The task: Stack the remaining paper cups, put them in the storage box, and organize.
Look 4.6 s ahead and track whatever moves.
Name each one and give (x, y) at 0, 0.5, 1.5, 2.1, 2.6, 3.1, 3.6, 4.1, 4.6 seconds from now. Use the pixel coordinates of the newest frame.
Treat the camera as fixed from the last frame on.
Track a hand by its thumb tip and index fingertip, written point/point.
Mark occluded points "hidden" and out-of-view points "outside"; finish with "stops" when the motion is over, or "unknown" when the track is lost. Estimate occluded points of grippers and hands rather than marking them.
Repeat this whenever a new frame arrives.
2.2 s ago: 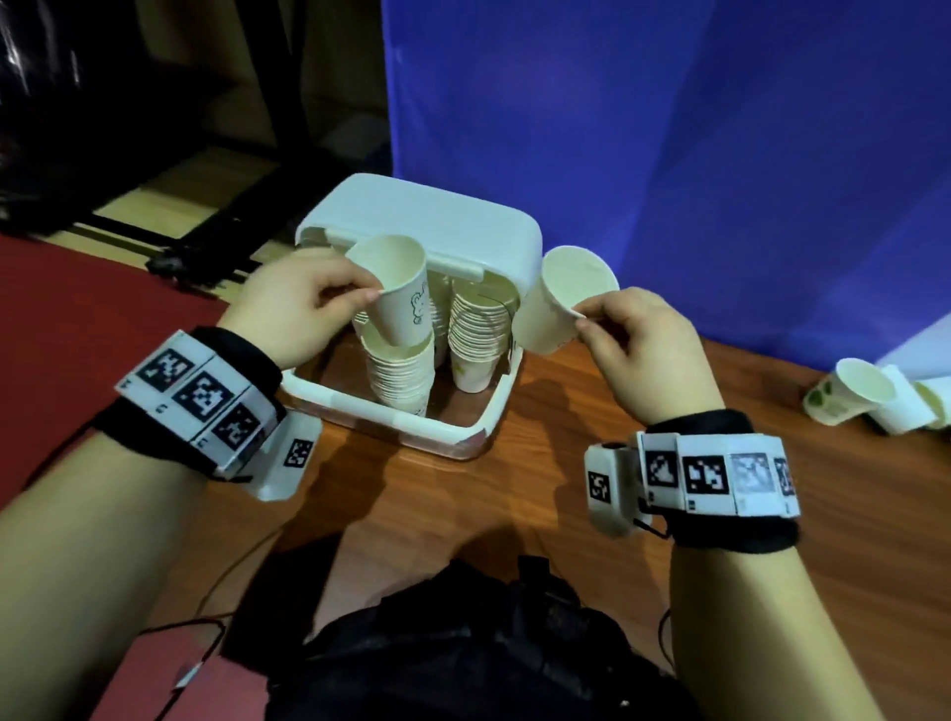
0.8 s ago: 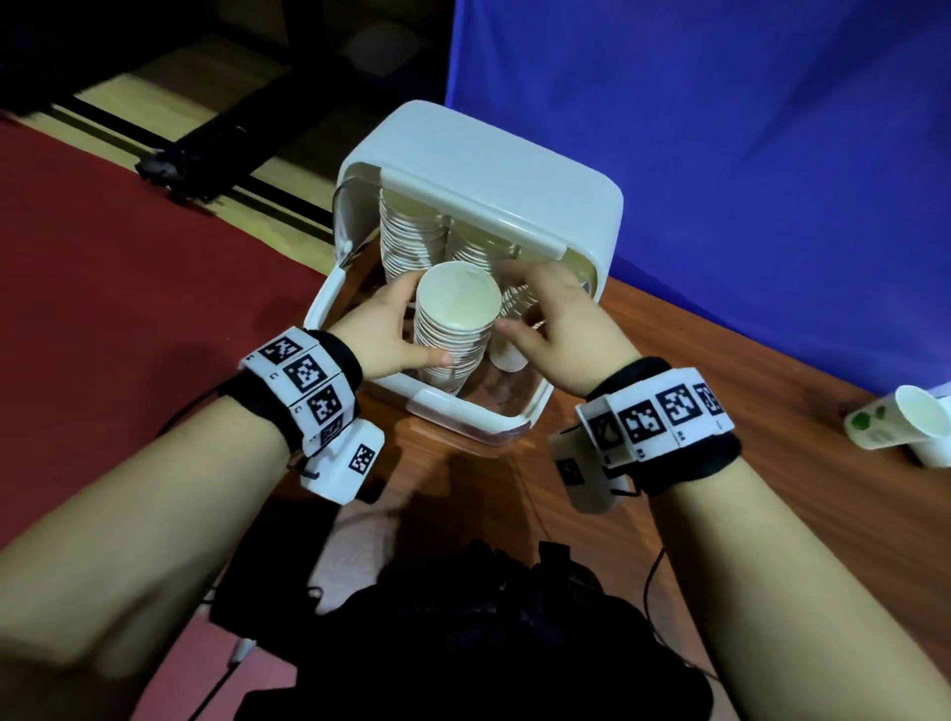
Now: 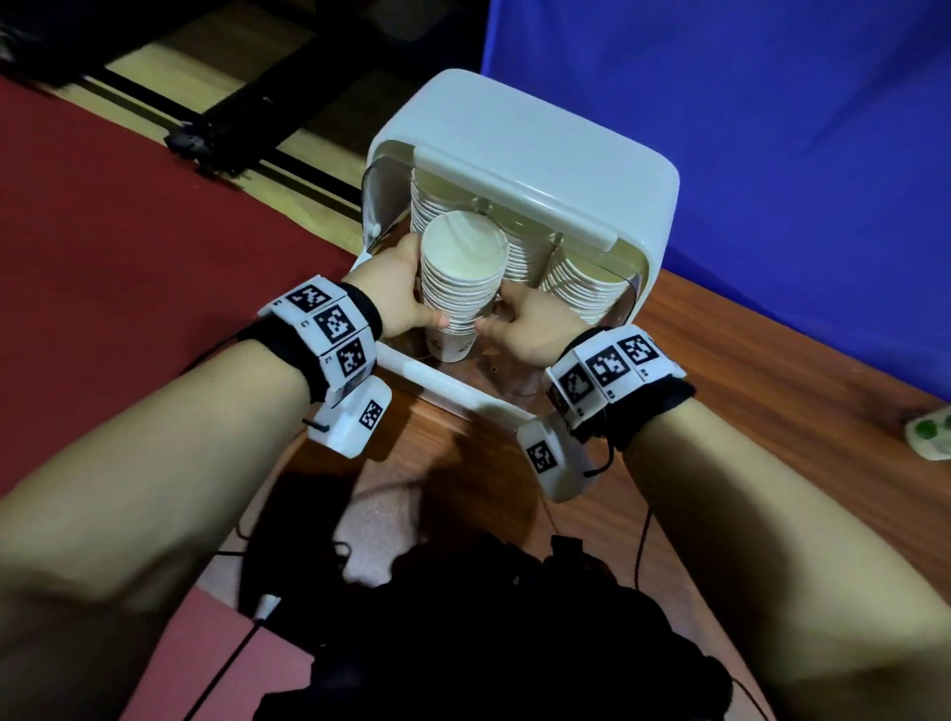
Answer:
paper cup with green leaf print: (932, 434) (932, 434) (932, 434) outside (921, 419) (535, 330) (503, 357) (506, 382) hidden
paper cup with black cartoon figure: outside outside outside outside outside (682, 365) (603, 343) (545, 332) (528, 351)
left hand: (446, 318)/(422, 234) (453, 300)/(437, 224) outside outside outside (537, 344)/(535, 342) (496, 380)/(499, 373) (510, 392)/(507, 321) (518, 398)/(507, 336)
right hand: (476, 318)/(484, 291) (540, 352)/(532, 329) outside outside outside (721, 386)/(703, 369) (635, 380)/(623, 367) (572, 365)/(560, 351) (540, 392)/(522, 375)

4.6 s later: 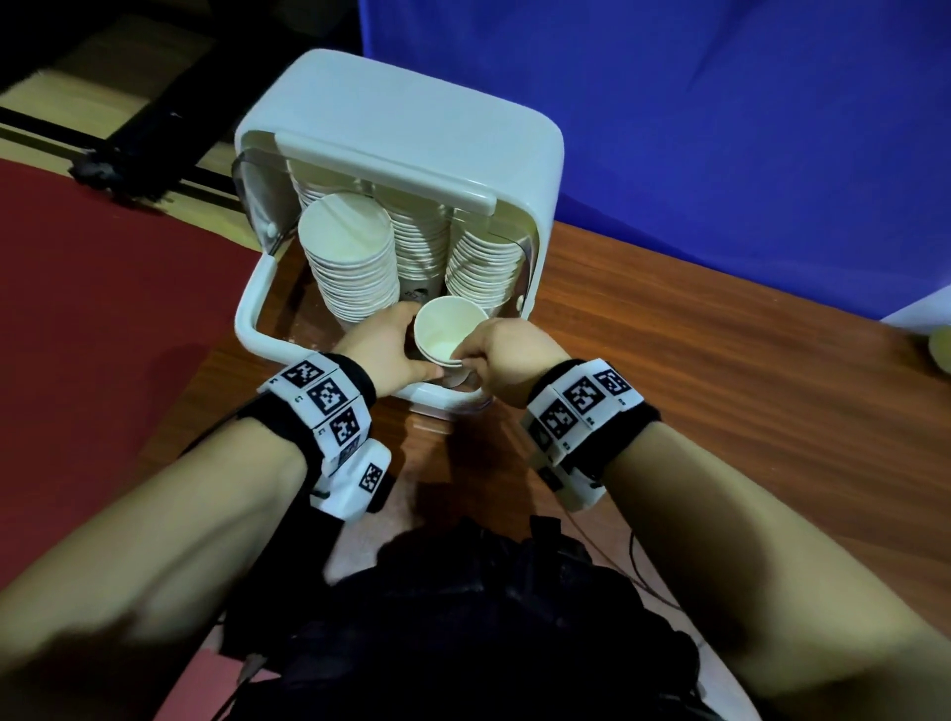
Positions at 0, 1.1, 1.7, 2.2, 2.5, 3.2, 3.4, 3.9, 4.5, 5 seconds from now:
paper cup with bunny drawing: outside outside outside outside outside (565, 324) (436, 289) (453, 323) (456, 351) hidden
white paper cup with small text: outside outside outside outside outside (706, 373) (617, 340) (581, 306) (463, 310) (458, 330)
left hand: (445, 378)/(429, 318) (830, 455)/(825, 414) outside outside outside (549, 328)/(544, 317) (412, 297)/(412, 296) (440, 344)/(442, 341) (467, 375)/(448, 301) (453, 366)/(433, 285)
right hand: (465, 369)/(448, 355) (943, 482)/(922, 456) outside outside outside (752, 388)/(747, 371) (652, 350)/(652, 333) (610, 323)/(615, 312) (497, 340)/(480, 337) (493, 359)/(467, 332)

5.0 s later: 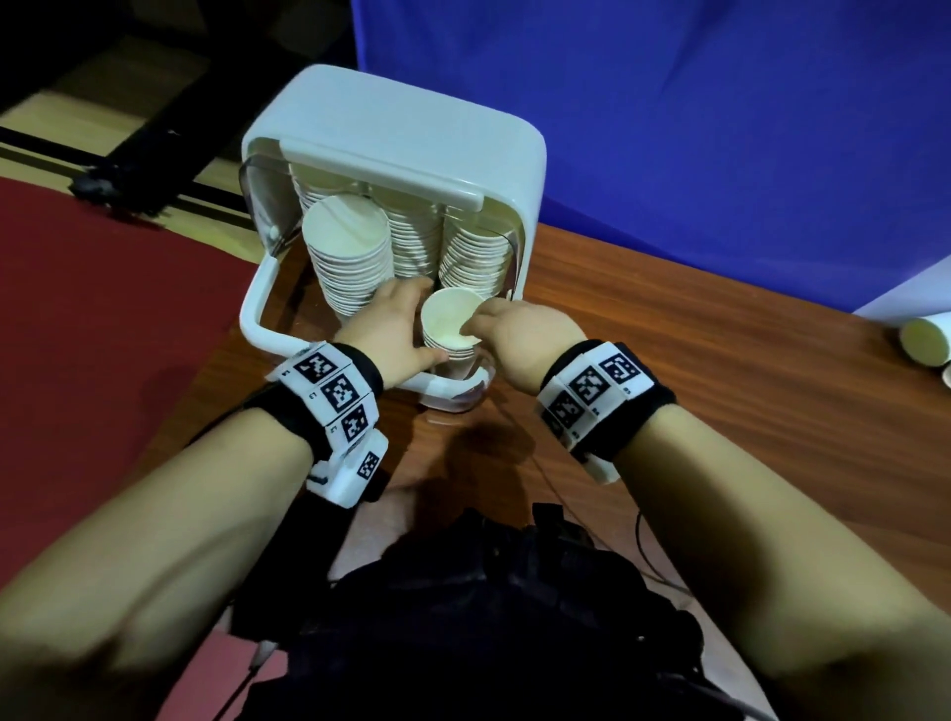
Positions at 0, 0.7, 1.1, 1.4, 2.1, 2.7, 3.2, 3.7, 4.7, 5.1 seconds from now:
white paper cup with small text: (452, 320) hidden hidden hidden hidden hidden (488, 337) hidden hidden hidden
tall white paper cup: outside outside outside outside outside (898, 319) (533, 259) (476, 285) (450, 330) hidden
paper cup with green leaves and lettering: outside outside outside outside outside outside (635, 305) (585, 288) (491, 280) (455, 299)
left hand: (448, 355)/(428, 281) (922, 468)/(921, 420) outside outside outside (895, 307)/(885, 307) (505, 236)/(490, 243) (453, 308)/(459, 300) (471, 363)/(447, 288) (455, 368)/(433, 286)
right hand: (485, 347)/(460, 324) outside outside outside outside outside (665, 296)/(650, 286) (613, 292)/(602, 282) (512, 317)/(505, 313) (479, 321)/(461, 315)

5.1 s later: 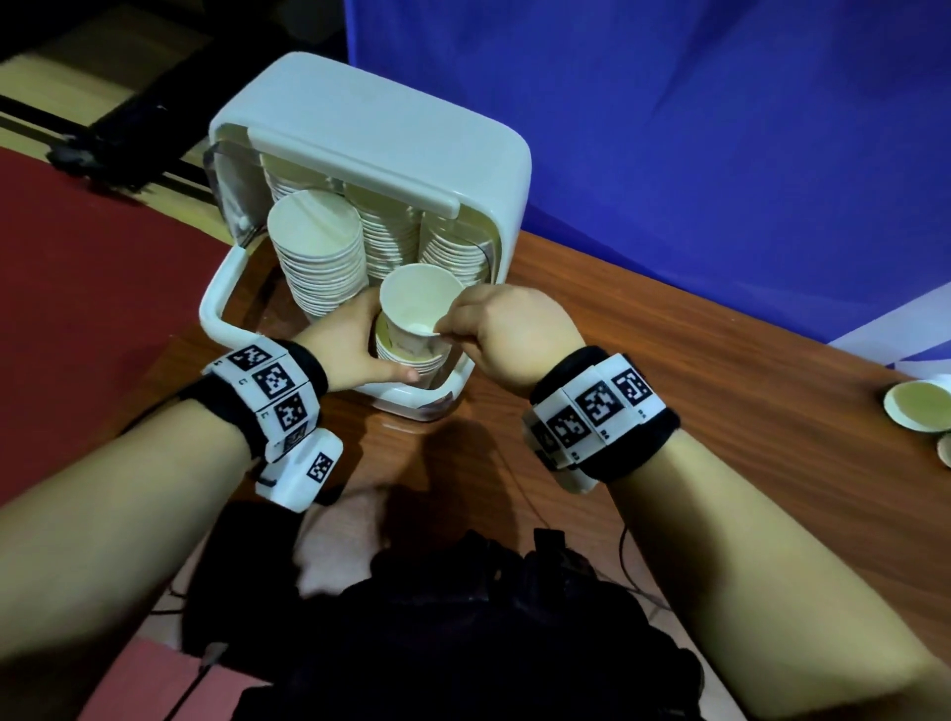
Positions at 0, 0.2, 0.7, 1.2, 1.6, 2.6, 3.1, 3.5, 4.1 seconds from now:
paper cup with green leaves and lettering: (419, 309) (415, 329) (453, 353) (453, 353) (453, 353) (453, 353) (453, 353) hidden hidden
wide paper cup with cartoon print: (918, 404) (918, 404) (918, 404) (918, 404) (918, 404) (896, 399) (492, 249) (411, 286) (430, 330)
paper cup with round blue logo: outside outside outside outside outside outside (679, 328) (574, 295) (524, 276)
short stack of paper cups: (412, 357) (416, 357) (431, 360) (431, 360) (431, 360) (431, 360) (431, 360) (431, 360) (426, 349)
left hand: (422, 378)/(406, 291) (419, 377)/(399, 297) (478, 370)/(479, 313) (856, 431)/(852, 402) outside (885, 354)/(867, 352) (448, 201)/(439, 183) (366, 241)/(370, 238) (423, 332)/(414, 291)
right hand: (447, 333)/(429, 325) (453, 361)/(429, 359) (533, 375)/(519, 327) outside outside outside (716, 338)/(704, 332) (605, 304)/(598, 302) (552, 294)/(546, 293)

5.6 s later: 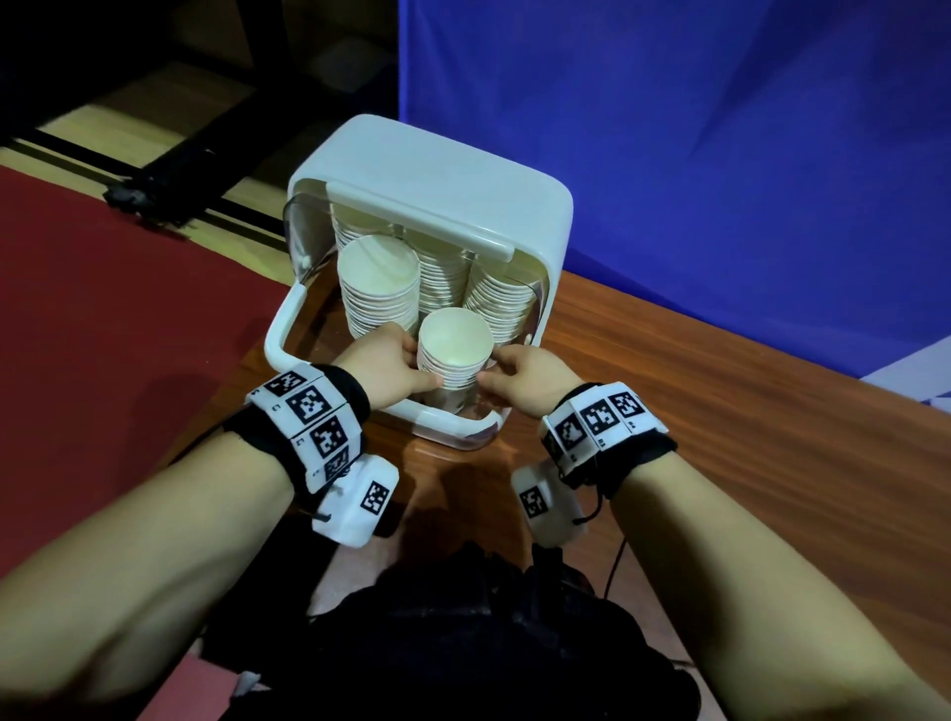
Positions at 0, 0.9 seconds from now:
left hand: (445, 379)/(426, 360) (377, 242)/(378, 185)
right hand: (474, 375)/(475, 367) (514, 257)/(507, 227)

